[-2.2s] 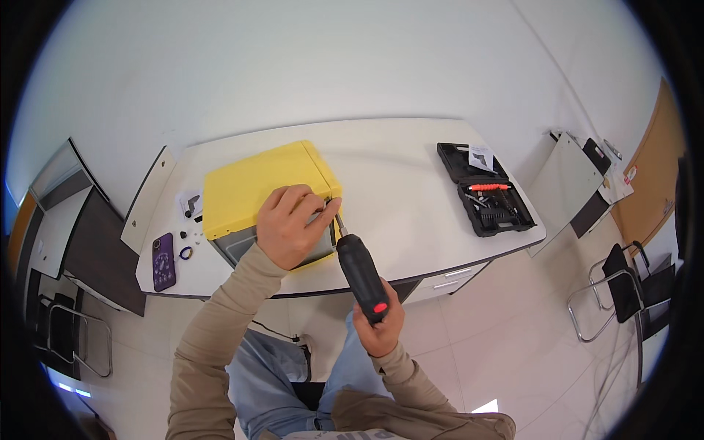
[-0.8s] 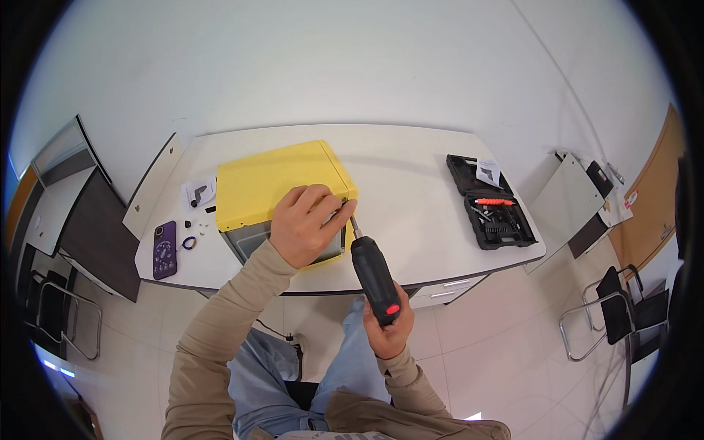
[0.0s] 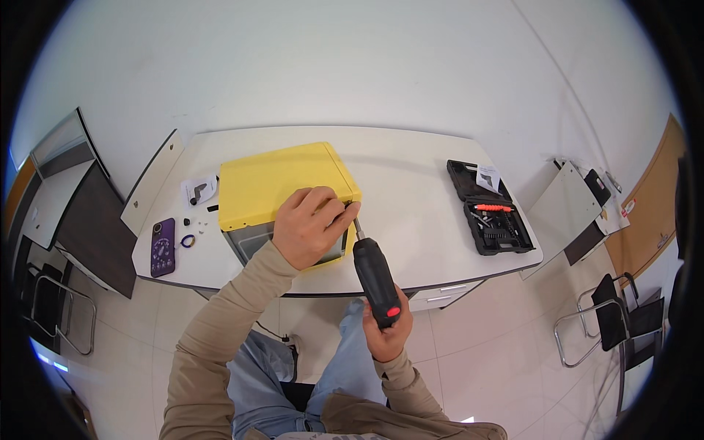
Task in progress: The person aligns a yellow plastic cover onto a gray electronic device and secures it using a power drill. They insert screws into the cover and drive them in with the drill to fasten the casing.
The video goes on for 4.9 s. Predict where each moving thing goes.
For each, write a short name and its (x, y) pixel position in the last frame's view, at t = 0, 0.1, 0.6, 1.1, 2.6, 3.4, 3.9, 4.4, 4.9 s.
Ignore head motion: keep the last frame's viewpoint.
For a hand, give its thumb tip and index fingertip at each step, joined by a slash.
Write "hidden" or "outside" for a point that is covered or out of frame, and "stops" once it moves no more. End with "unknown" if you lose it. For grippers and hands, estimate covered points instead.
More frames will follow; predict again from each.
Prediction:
black cordless drill: (375, 277) (376, 276) (388, 266) (393, 259) (398, 257) (401, 253) stops
left hand: (336, 224)/(355, 205) (336, 223)/(355, 205) (342, 210)/(353, 195) (346, 206)/(355, 181) (345, 208)/(354, 188) stops
right hand: (364, 310)/(387, 282) (365, 311)/(388, 282) (380, 300)/(400, 271) (384, 292)/(403, 264) (387, 288)/(409, 267) (387, 287)/(420, 269) (395, 282)/(421, 277) (394, 283)/(424, 255) (389, 281)/(423, 250)

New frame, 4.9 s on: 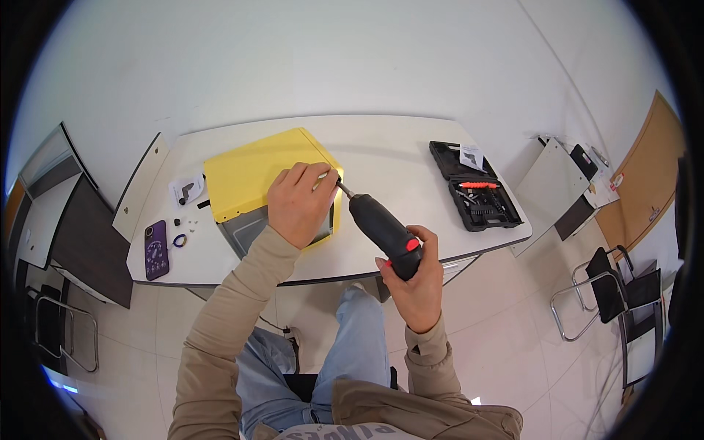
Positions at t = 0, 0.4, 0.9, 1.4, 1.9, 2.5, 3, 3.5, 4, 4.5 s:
black cordless drill: (385, 231) (382, 230) (388, 222) (394, 221) (397, 220) (402, 216) (398, 219) (402, 222) (407, 233) (410, 240)
left hand: (329, 190)/(335, 173) (330, 199)/(335, 170) (312, 146)/(275, 140) (312, 150)/(278, 143) unknown
right hand: (378, 261)/(409, 228) (378, 261)/(405, 227) (380, 254)/(405, 219) (387, 250)/(408, 220) (389, 249)/(408, 219) (393, 247)/(406, 219) (391, 247)/(407, 220) (391, 251)/(408, 224) (396, 262)/(413, 236) (399, 268)/(416, 244)

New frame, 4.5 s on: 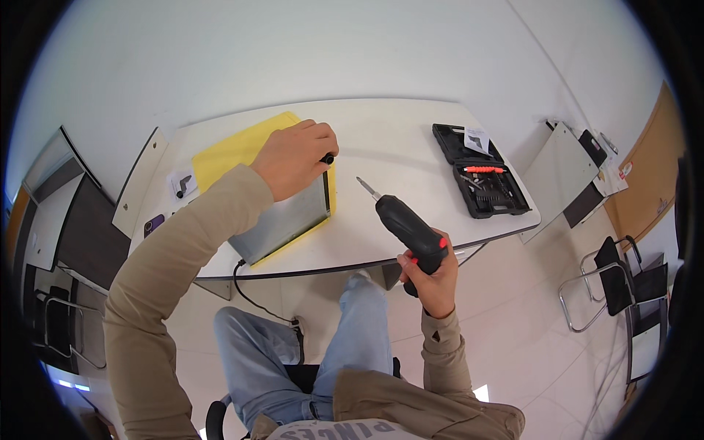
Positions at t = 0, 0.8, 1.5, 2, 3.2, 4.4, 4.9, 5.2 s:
black cordless drill: (410, 229) (407, 235) (395, 232) (370, 239) (414, 193) hidden hidden hidden
gray appliance with yellow cover: (268, 185) (271, 186) (273, 187) (265, 188) (251, 193) stops
left hand: (320, 167)/(328, 156) (317, 168)/(322, 153) (274, 186)/(289, 141) (230, 222)/(222, 175) (242, 215)/(229, 184) stops
right hand: (399, 259)/(417, 233) (396, 262)/(414, 236) (383, 263)/(401, 235) (359, 276)/(371, 247) (404, 219)/(424, 191) (260, 210)/(242, 170) (256, 209)/(248, 170) (255, 209)/(249, 171)

